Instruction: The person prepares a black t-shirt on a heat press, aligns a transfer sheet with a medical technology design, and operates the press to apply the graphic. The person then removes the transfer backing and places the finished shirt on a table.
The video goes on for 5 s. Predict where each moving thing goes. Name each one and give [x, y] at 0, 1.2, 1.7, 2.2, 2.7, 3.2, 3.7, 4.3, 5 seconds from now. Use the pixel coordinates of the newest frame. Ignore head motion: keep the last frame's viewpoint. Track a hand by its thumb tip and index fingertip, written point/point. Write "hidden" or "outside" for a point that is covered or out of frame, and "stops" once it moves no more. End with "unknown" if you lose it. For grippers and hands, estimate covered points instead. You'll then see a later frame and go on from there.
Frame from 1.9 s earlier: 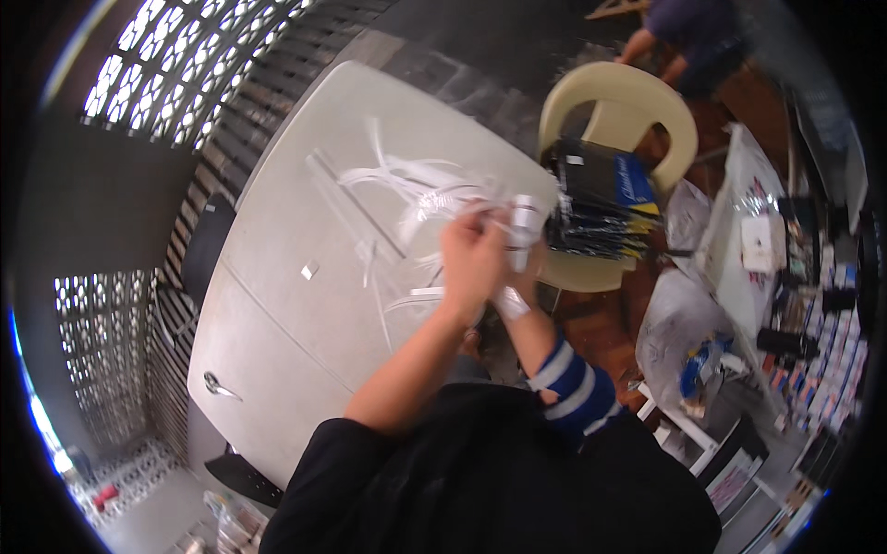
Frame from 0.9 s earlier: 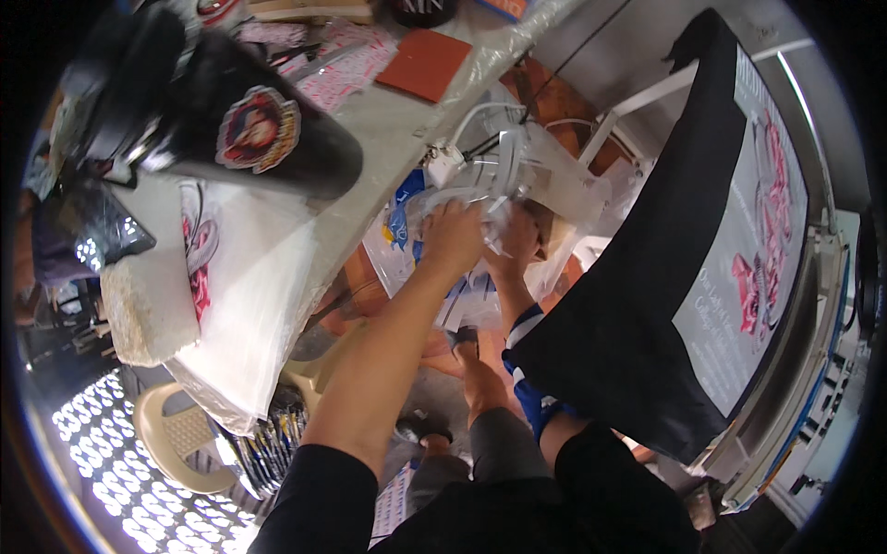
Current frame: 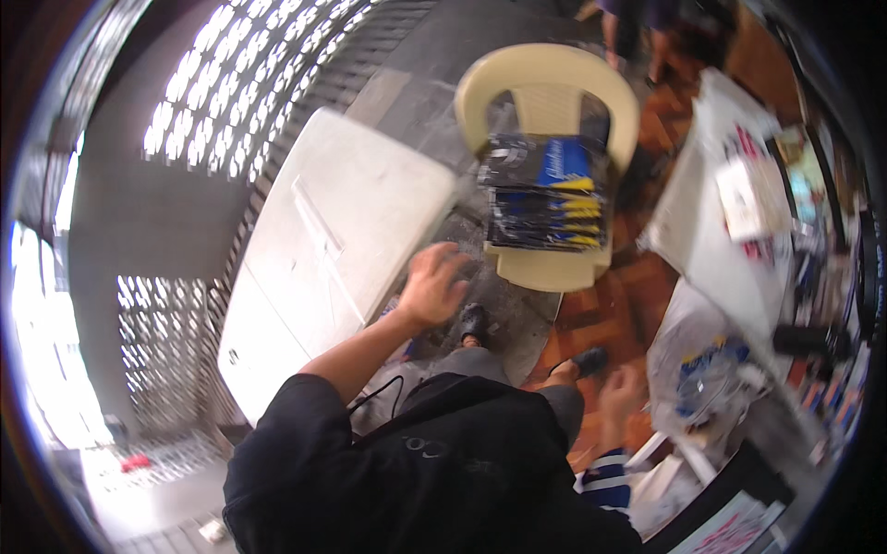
small bunch of clear film strips: [324, 242] [318, 232] [395, 302] [366, 294] [601, 357] [715, 364] hidden hidden hidden
left hand: [463, 288]/[464, 258] [306, 235]/[310, 229] [378, 271]/[382, 259] [358, 277]/[356, 272] [611, 339]/[610, 341] [721, 352]/[702, 341] [729, 364]/[726, 357] [521, 256]/[526, 253] [363, 280]/[358, 269]
right hand: [617, 374]/[620, 369] [571, 367]/[578, 360] [590, 480]/[593, 481] [615, 434]/[621, 431] [594, 457]/[597, 455] [635, 468]/[639, 465] [671, 447]/[676, 442] [561, 496]/[561, 497] [605, 376]/[609, 367]

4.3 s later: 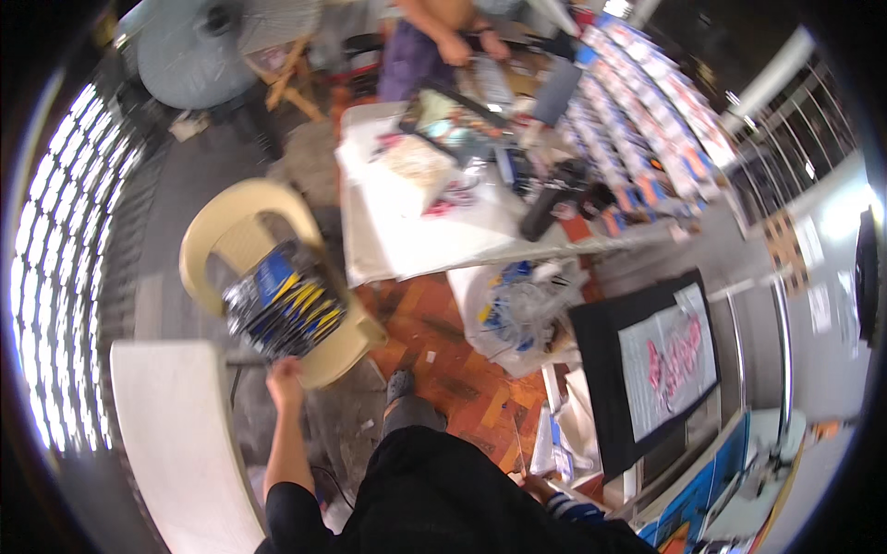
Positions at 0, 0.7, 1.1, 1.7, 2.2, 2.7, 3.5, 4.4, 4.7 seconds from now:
black t-shirt with printed design: [654, 363] [654, 363] [654, 363] [660, 380] [696, 384] [528, 351] [102, 502] [140, 391] [140, 391]
plain black t-shirt: [263, 287] [263, 287] [263, 287] [263, 287] [263, 287] [263, 287] [263, 287] [263, 287] [272, 258]
clear and blue plastic shirt wrapper: [272, 276] [272, 276] [272, 276] [272, 276] [272, 276] [272, 276] [272, 276] [272, 276] [281, 256]
left hand: [294, 359]/[296, 354] [211, 454]/[201, 448] [354, 418]/[359, 415] [558, 298]/[551, 303] [629, 294]/[626, 300] [220, 313]/[216, 299] [193, 455]/[171, 451] [231, 309]/[235, 311] [234, 278]/[230, 274]
right hand: [510, 488]/[514, 488] [421, 391]/[420, 383] [476, 436]/[478, 437] [616, 465]/[630, 474] [693, 479]/[691, 460] [780, 259]/[771, 222] [281, 371]/[276, 356] [520, 452]/[527, 452] [461, 392]/[467, 387]

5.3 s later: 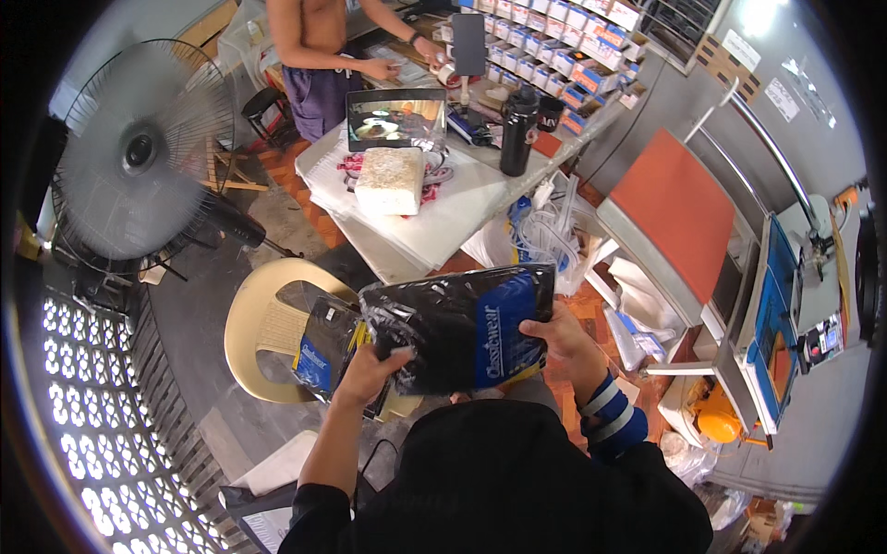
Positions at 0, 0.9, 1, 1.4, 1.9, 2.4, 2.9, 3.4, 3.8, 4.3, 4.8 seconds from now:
plain black t-shirt: [457, 330] [618, 394] [609, 402] [645, 414] [612, 401] [459, 351] [489, 340] [520, 326] [572, 357] [587, 381] [666, 285]
clear and blue plastic shirt wrapper: [478, 328] [653, 416] [643, 422] [674, 443] [653, 418] [593, 444] [547, 255] [557, 211] stops
left hand: [409, 357]/[409, 347] [614, 354]/[624, 372] [601, 351]/[607, 362] [631, 367]/[632, 371] [599, 396]/[601, 382] [477, 352]/[480, 344] [492, 346]/[490, 338] [520, 333]/[530, 325] [599, 353]/[605, 340] [607, 392]/[601, 376] [665, 209]/[677, 190]
right hand: [519, 327]/[513, 304] [672, 433]/[671, 423] [667, 439]/[669, 428] [682, 459]/[685, 449] [674, 429]/[662, 420] [592, 464]/[585, 450] [555, 259]/[550, 265] [545, 349]/[540, 344] [588, 368]/[597, 362] [614, 429]/[631, 425] [729, 236]/[724, 232]

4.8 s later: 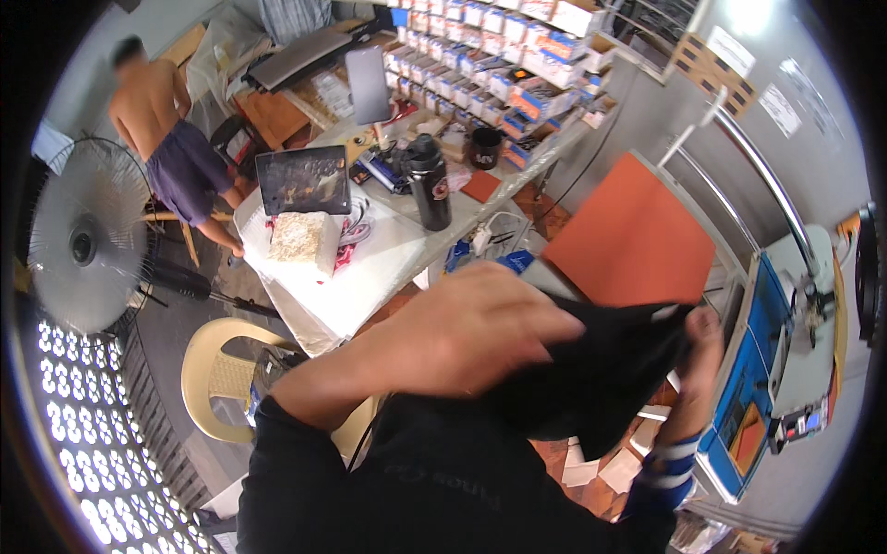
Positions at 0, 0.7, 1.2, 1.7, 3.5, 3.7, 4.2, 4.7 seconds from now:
plain black t-shirt: [603, 367] [624, 222] stops
black tablet: [304, 180] [304, 180] [304, 180] [304, 180] [304, 180] [304, 180] [305, 192] [288, 194]
small wooden tray: hidden [440, 126] [433, 133] [391, 87] [332, 132] stops
left hand: [541, 352]/[567, 324] [246, 235]/[244, 235] [293, 265]/[271, 255] [247, 162]/[245, 157] [278, 280]/[262, 266] [285, 248]/[267, 247] [338, 247]/[286, 240] [315, 247]/[276, 242]
right hand: [692, 314]/[687, 306] [466, 158]/[463, 152] [445, 158]/[446, 154] [420, 100]/[418, 98] [378, 181]/[367, 162] [374, 173]/[360, 161] [429, 152]/[428, 144] [529, 197]/[531, 191]

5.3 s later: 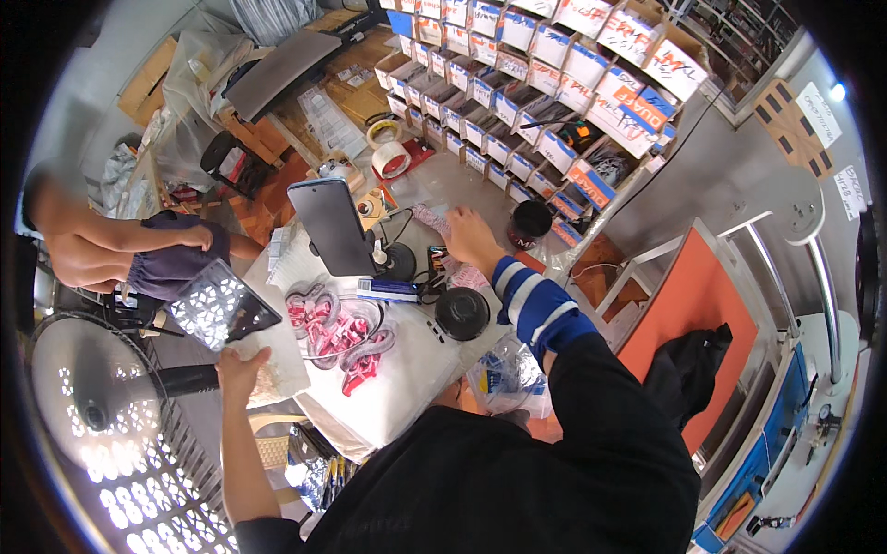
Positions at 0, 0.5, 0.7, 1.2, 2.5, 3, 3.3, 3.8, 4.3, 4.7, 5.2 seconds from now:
white foam block: [270, 363] [281, 202] [340, 178] [390, 191] [439, 214] [421, 202] [419, 193] [425, 197] stops
black tablet: [224, 307] [264, 132] [333, 95] [414, 115] [423, 139] [415, 128] [409, 123] [411, 131] stops
black water bottle: [462, 314] [462, 314] [462, 314] [462, 314] [462, 314] [462, 314] [462, 314] [462, 314] [462, 314] [462, 314] [488, 209]
lint roller with pink scraps: [431, 219] [424, 253] [430, 250] [430, 254] hidden [436, 257] stops
left hand: [270, 351]/[240, 351] [279, 203]/[261, 193] [342, 173]/[326, 159] [391, 189]/[365, 169] [407, 196]/[391, 199] [337, 144]/[354, 147] [346, 151]/[359, 150] [354, 164]/[363, 161] [241, 207]/[249, 196] [479, 342]/[474, 274] [507, 195]/[493, 139]
right hand: [448, 235]/[451, 225] [433, 281]/[437, 261] [427, 242]/[433, 223] [441, 266]/[439, 252] [450, 226]/[472, 214] [444, 213]/[448, 199] [445, 199]/[447, 184] [449, 200]/[459, 189] [542, 313]/[545, 303] [624, 380]/[629, 370] [650, 442]/[656, 437]

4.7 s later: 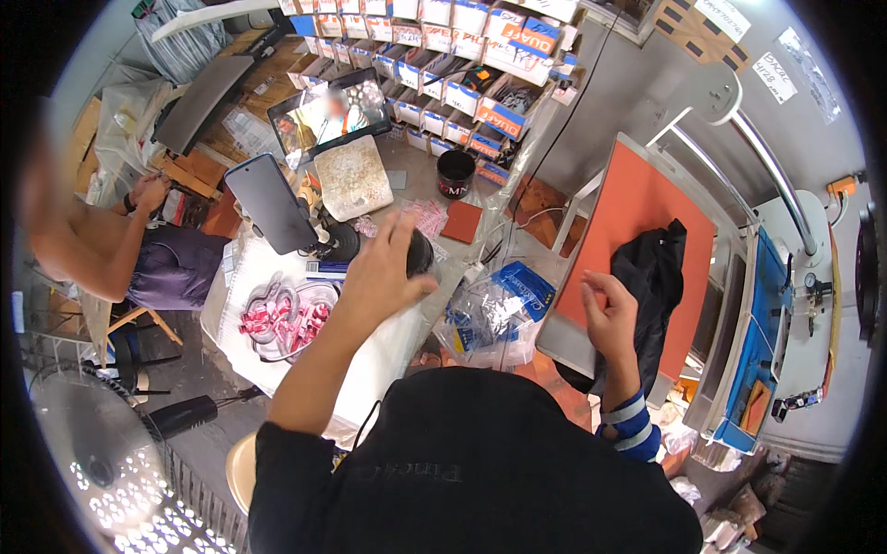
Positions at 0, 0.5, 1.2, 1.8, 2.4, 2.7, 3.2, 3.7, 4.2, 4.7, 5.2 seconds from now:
black tablet: [330, 116] [330, 116] [330, 116] [330, 116] [330, 116] [330, 116] [330, 116] [330, 116] [310, 128] [323, 120] [310, 123]
black water bottle: [413, 255] [415, 165] [412, 151] [411, 138] stops
left hand: [432, 282]/[411, 218] [427, 147]/[405, 101] [432, 153]/[424, 140] [405, 249]/[407, 236] [392, 223]/[391, 210] [371, 229]/[362, 214] [363, 205]/[343, 209] [353, 328]/[349, 324] [328, 201]/[331, 195] [342, 214]/[343, 206] [344, 193]/[345, 188]
right hand: [587, 291]/[589, 280] [637, 353]/[641, 346] [776, 393]/[799, 385] [776, 393]/[799, 383] [719, 344]/[729, 331] [646, 337]/[662, 320] [632, 336]/[650, 321] [571, 289]/[574, 268] [385, 203]/[359, 178] [387, 190]/[365, 167] [372, 184]/[352, 164]

